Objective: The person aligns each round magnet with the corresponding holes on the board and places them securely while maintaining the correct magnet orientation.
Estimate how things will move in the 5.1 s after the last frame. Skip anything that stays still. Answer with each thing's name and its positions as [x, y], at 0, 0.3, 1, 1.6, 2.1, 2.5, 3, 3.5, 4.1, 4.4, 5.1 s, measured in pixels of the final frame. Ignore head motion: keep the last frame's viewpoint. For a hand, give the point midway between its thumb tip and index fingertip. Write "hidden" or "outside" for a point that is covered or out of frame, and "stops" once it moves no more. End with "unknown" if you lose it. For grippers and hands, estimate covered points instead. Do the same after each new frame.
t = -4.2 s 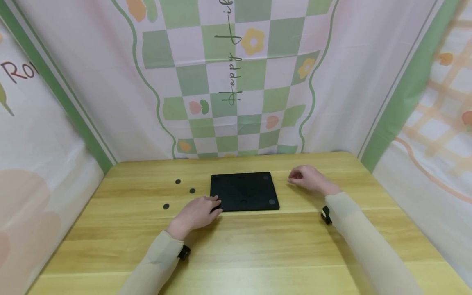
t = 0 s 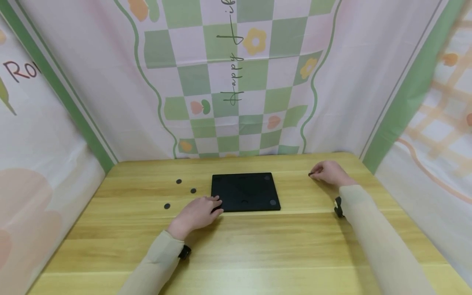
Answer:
small round black magnet: [310, 175] [310, 174] [310, 175] [310, 175] [310, 174] [310, 173] [306, 173] [299, 171] [291, 170] [288, 169] [279, 170]
right hand: [320, 175] [321, 175] [321, 175] [321, 176] [321, 175] [320, 174] [316, 175] [310, 172] [302, 172] [299, 172] [290, 172]

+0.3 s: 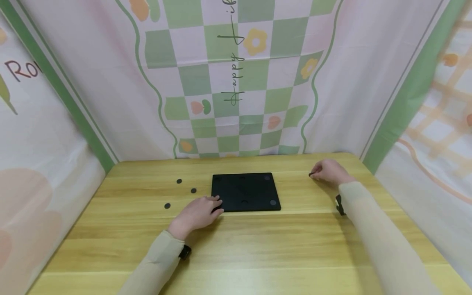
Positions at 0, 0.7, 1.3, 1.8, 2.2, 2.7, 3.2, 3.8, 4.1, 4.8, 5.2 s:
small round black magnet: [310, 175] [310, 175] [310, 175] [310, 174] [310, 173] [306, 173] [300, 171] [291, 170] [288, 170] [279, 170] [275, 171]
right hand: [321, 176] [321, 175] [321, 176] [321, 175] [320, 174] [316, 175] [310, 172] [302, 172] [299, 172] [290, 172] [286, 172]

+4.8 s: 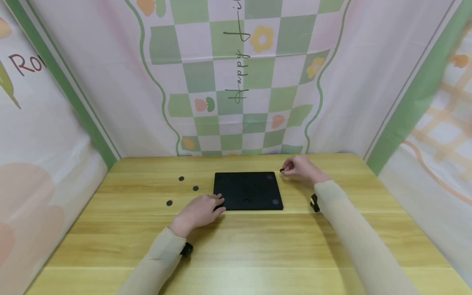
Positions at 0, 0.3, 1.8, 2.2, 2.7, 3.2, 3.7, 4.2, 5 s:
small round black magnet: [282, 170] [278, 170] [263, 172] [260, 172] [257, 173] [253, 174] [250, 175] [248, 175] [245, 177]
right hand: [293, 171] [288, 172] [274, 173] [270, 173] [266, 174] [263, 174] [260, 175] [258, 175] [253, 177]

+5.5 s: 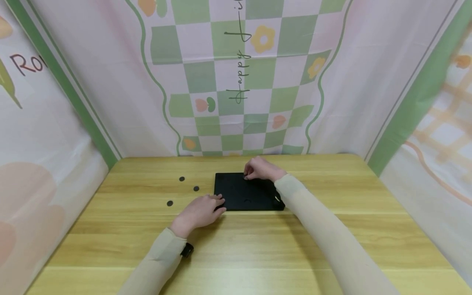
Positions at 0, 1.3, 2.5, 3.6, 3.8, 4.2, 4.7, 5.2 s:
right hand: [254, 177] [259, 176] [271, 182] [279, 193] [280, 196] [281, 199] [278, 203] [277, 204]

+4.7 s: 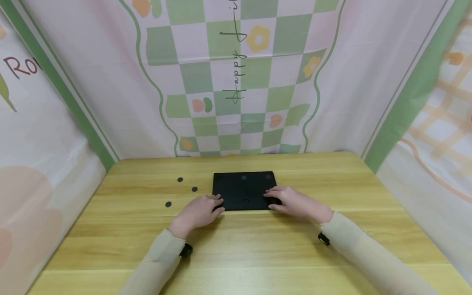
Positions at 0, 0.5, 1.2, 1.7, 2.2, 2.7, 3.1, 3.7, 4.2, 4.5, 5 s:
left hand: [234, 206] [234, 206] [234, 206] [232, 207] [219, 201] [209, 198] [202, 197] [192, 197] [186, 199] [184, 201] [181, 203]

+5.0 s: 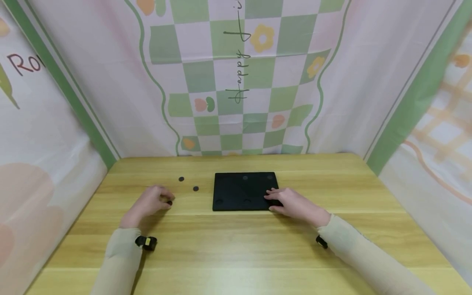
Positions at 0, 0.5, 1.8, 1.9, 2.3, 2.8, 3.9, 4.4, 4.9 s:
small round black magnet: [170, 202] [170, 202] [170, 202] [170, 202] [175, 199] [183, 196] [199, 196] [206, 195] [213, 195]
left hand: [183, 202] [182, 202] [181, 204] [181, 204] [187, 201] [195, 199] [210, 197] [217, 197] [224, 197]

